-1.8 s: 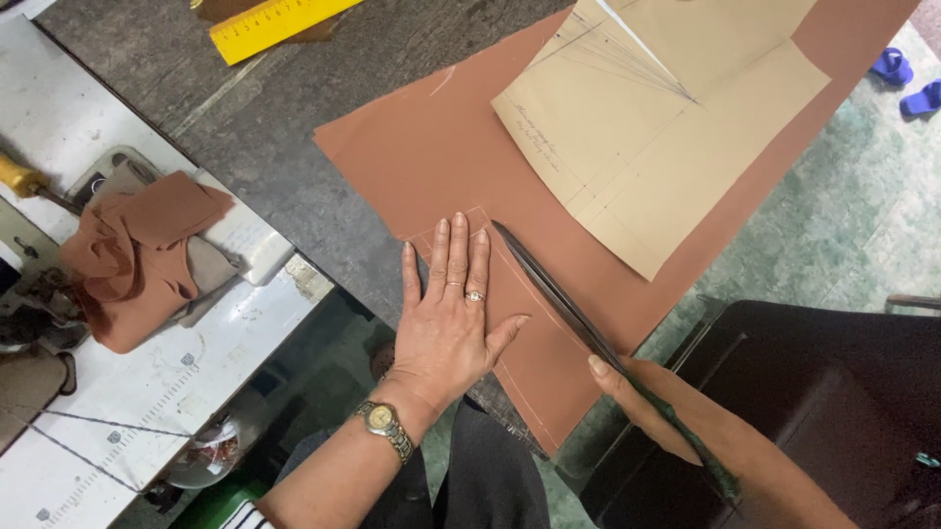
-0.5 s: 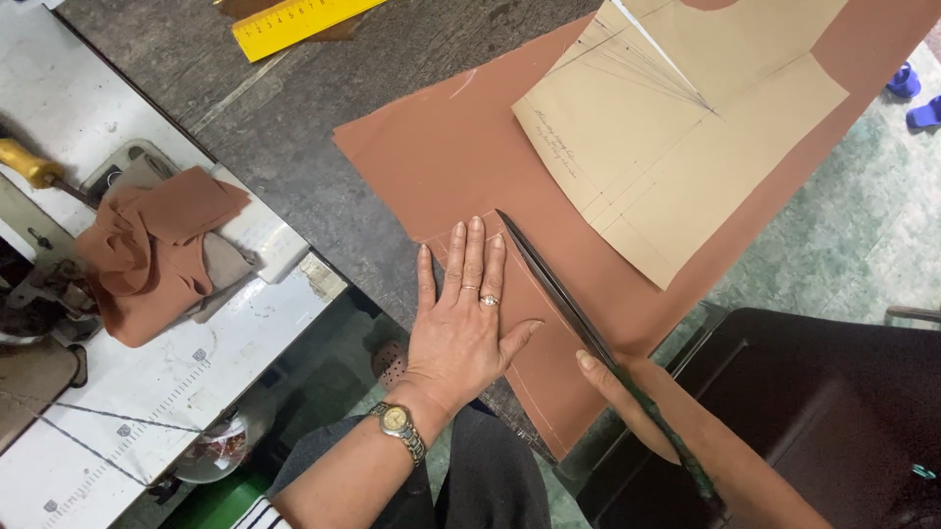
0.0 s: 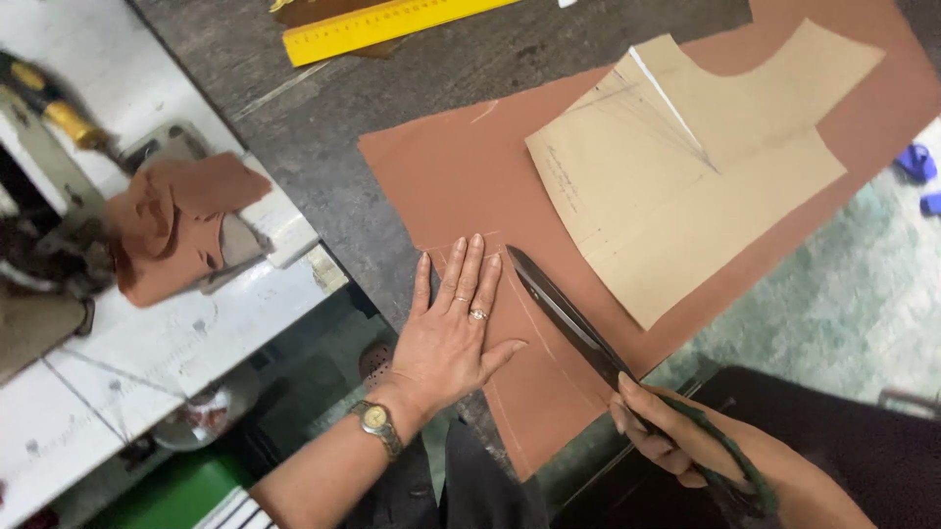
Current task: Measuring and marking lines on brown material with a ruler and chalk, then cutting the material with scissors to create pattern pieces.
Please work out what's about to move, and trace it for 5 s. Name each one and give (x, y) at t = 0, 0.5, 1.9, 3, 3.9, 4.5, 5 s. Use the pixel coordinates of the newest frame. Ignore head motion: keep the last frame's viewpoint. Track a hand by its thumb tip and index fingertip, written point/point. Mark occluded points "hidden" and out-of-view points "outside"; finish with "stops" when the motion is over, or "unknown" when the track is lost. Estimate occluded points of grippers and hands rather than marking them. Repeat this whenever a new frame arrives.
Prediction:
large dark scissors with green handles: (625, 379) (657, 332) (658, 237) (634, 191) (622, 198) (612, 203) (602, 206)
left hand: (526, 344)/(499, 258) (525, 349)/(499, 262) (540, 309)/(513, 266) stops
right hand: (614, 373)/(637, 435) (640, 328)/(678, 378) (651, 238)/(693, 282) (726, 195)/(656, 191) (638, 216)/(667, 218) (629, 219)/(663, 208) (610, 225)/(650, 205)

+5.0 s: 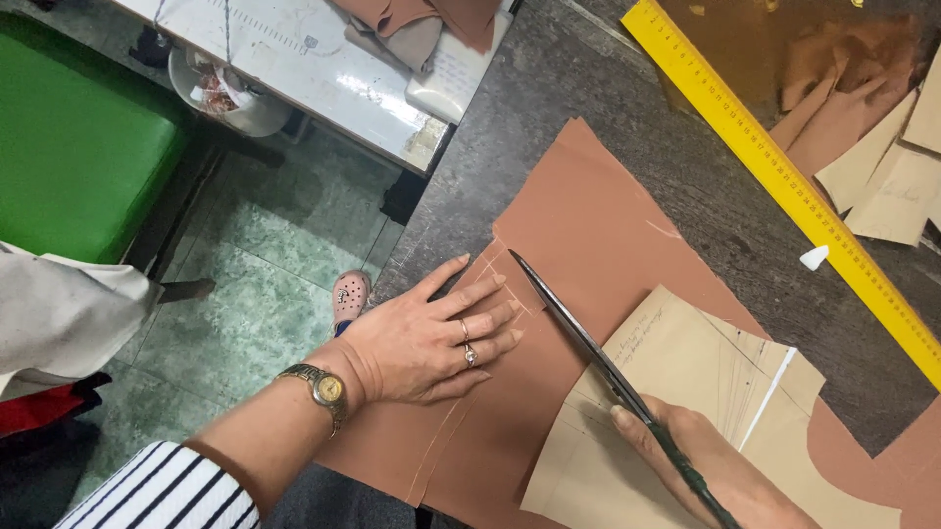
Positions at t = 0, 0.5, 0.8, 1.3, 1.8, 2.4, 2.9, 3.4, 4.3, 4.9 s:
large dark scissors with green handles: (625, 391) (616, 379) (614, 377) (607, 367) (642, 355) (872, 452) outside (921, 191) (935, 196) (935, 196)
long yellow ruler: (795, 194) (795, 194) (795, 194) (795, 194) (795, 194) (795, 194) (795, 194) (795, 194) (793, 194) (541, 329)
white tailor's chalk: (815, 257) (815, 257) (815, 257) (815, 257) (815, 257) (815, 257) (815, 257) (815, 257) (828, 267) outside
left hand: (490, 379)/(519, 334) (491, 379)/(517, 335) (490, 380)/(517, 334) (490, 381)/(518, 333) (490, 381)/(523, 334) (490, 385)/(526, 340) (480, 340)/(521, 296) (604, 226)/(606, 209) (715, 160)/(734, 132) (456, 290)/(386, 307)
right hand: (611, 408)/(653, 441) (603, 396)/(641, 427) (603, 394)/(644, 424) (594, 382)/(627, 417) (628, 364)/(672, 417) (829, 460)/(845, 461) (922, 337)/outside (936, 259)/outside (820, 275)/(848, 258) outside

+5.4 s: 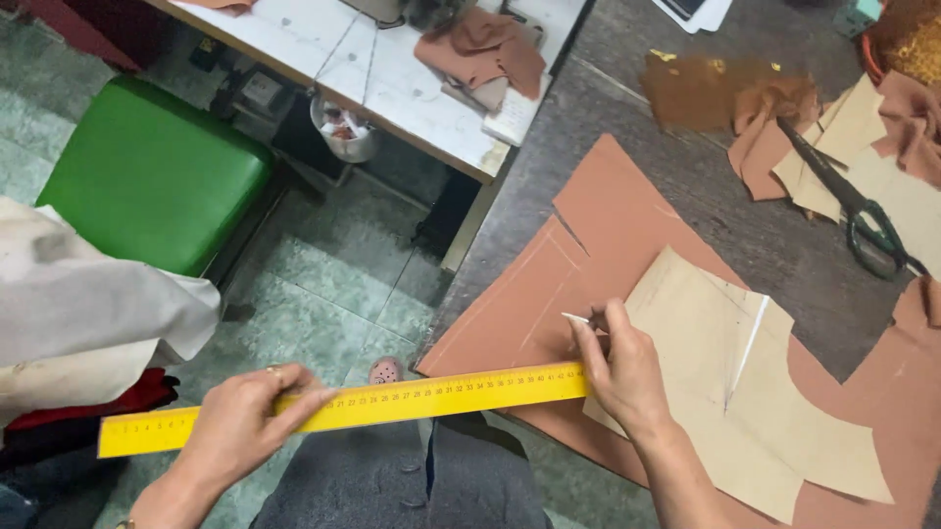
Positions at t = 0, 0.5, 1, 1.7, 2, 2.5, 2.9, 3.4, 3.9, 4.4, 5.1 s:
long yellow ruler: (346, 408) (385, 410) (437, 412) (444, 401) (443, 401) (443, 401) (440, 404) (436, 409) (433, 412) (431, 415) (403, 433)
white tailor's chalk: (576, 319) (551, 230) (584, 152) (584, 146) (581, 147) (577, 155) (559, 199) (553, 211) (556, 219) (539, 238) (530, 240)
left hand: (336, 395)/(322, 401) (517, 360)/(515, 308) (532, 331)/(518, 283) (529, 322)/(516, 280) (529, 322)/(514, 280) (528, 322)/(515, 280) (528, 320)/(511, 280) (525, 318)/(510, 280) (525, 318)/(509, 277) (527, 317)/(510, 278) (495, 358)/(487, 313)
right hand: (575, 325)/(590, 329) (548, 238)/(564, 244) (583, 156)/(589, 155) (585, 146)/(578, 139) (583, 147)/(580, 138) (578, 156)/(578, 151) (562, 198)/(562, 195) (553, 209)/(553, 211) (552, 218)/(557, 218) (539, 237)/(542, 240) (533, 239)/(533, 239)

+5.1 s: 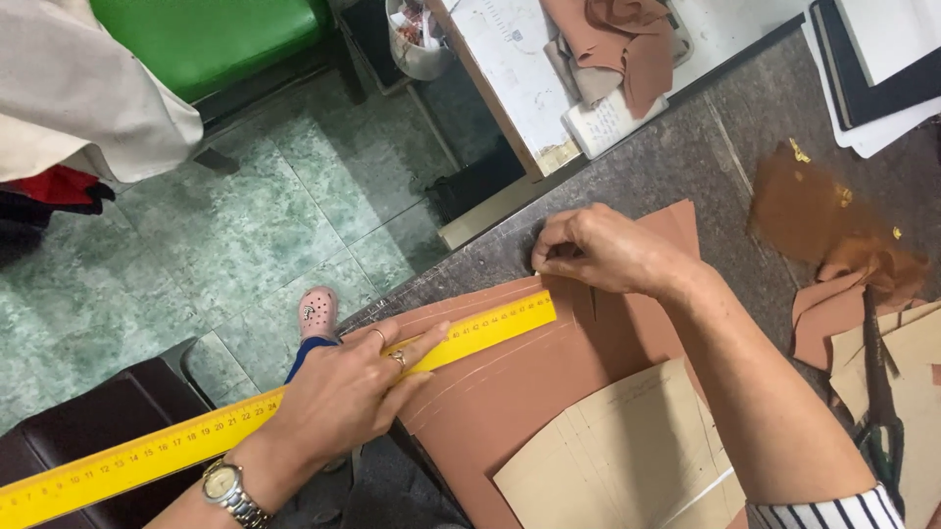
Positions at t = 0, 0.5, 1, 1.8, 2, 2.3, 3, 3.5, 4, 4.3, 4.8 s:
long yellow ruler: (272, 411) (266, 414) (263, 415) (263, 404) (263, 403) (261, 402) (225, 422) (184, 423) stops
white tailor's chalk: (537, 272) (537, 274) (536, 275) (511, 286) (503, 287) (486, 293) (456, 297) (454, 297) (453, 299) (450, 304) (403, 317)
left hand: (425, 378)/(445, 324) (420, 376)/(436, 324) (420, 376)/(433, 324) (413, 371)/(430, 323) (412, 369)/(431, 326) (413, 367)/(428, 326) (377, 392)/(402, 347) (327, 393)/(349, 348) (324, 390)/(349, 345) stops
right hand: (540, 272)/(540, 273) (540, 275)/(541, 274) (538, 274)/(540, 276) (512, 285)/(514, 287) (504, 287)/(503, 289) (487, 294)/(486, 294) (459, 293)/(458, 296) (456, 294)/(459, 298) (454, 294)/(458, 299) (449, 302)/(454, 303) (410, 315)/(405, 314)

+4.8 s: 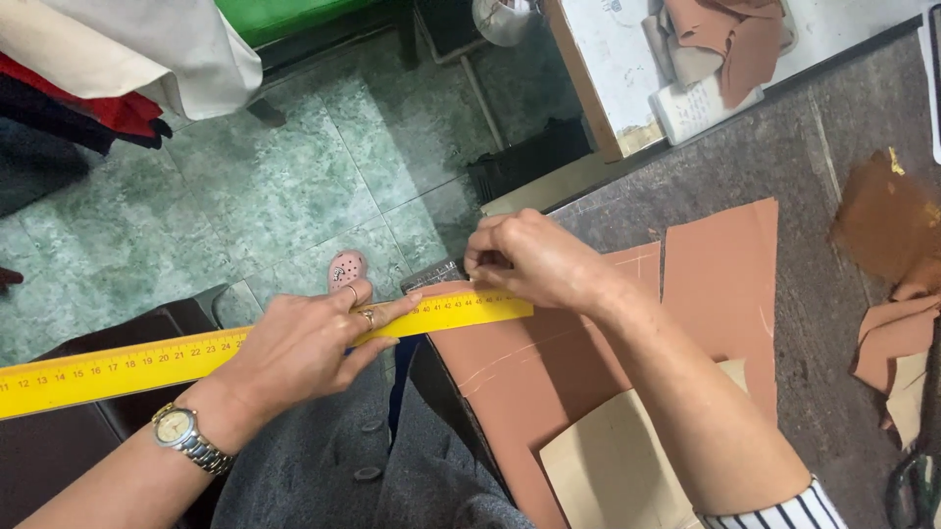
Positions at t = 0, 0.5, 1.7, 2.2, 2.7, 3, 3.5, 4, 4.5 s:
long yellow ruler: (253, 350) (251, 350) (236, 370) stops
white tailor's chalk: (472, 281) (483, 275) (487, 274) (476, 278) (464, 276) (466, 278) (464, 279) (434, 286) (425, 287)
left hand: (389, 338)/(415, 298) (393, 338)/(418, 296) (375, 352)/(401, 307) stops
right hand: (479, 279)/(475, 278) (493, 278)/(480, 272) (497, 272)/(486, 274) (485, 279)/(469, 273) (471, 278)/(455, 272) (473, 279)/(455, 272) (474, 282)/(455, 271) (436, 282)/(428, 279) (433, 285)/(425, 283)

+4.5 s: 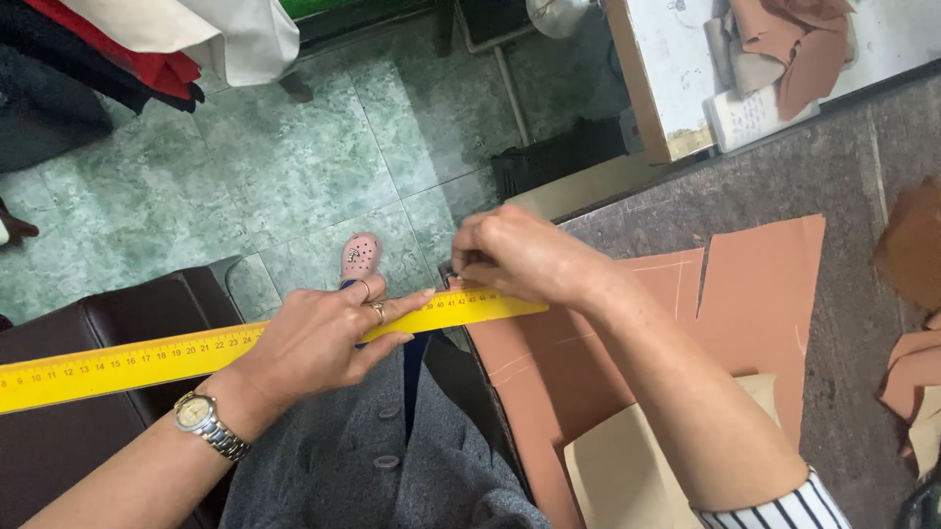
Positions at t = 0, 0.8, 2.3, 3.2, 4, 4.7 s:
long yellow ruler: (265, 344) (259, 318) (597, 311) (606, 316) (605, 311) (615, 313)
white tailor's chalk: (459, 278) (461, 364) (709, 325) (694, 322) (692, 331) (693, 330)
left hand: (403, 336)/(428, 296) (413, 360)/(449, 307) (572, 336)/(600, 290) (571, 337)/(594, 304) (564, 335)/(588, 305) (573, 333)/(597, 305)
right hand: (466, 277)/(459, 273) (465, 354)/(470, 352) (718, 333)/(715, 329) (699, 333)/(707, 324) (698, 341)/(701, 333) (699, 343)/(700, 335)

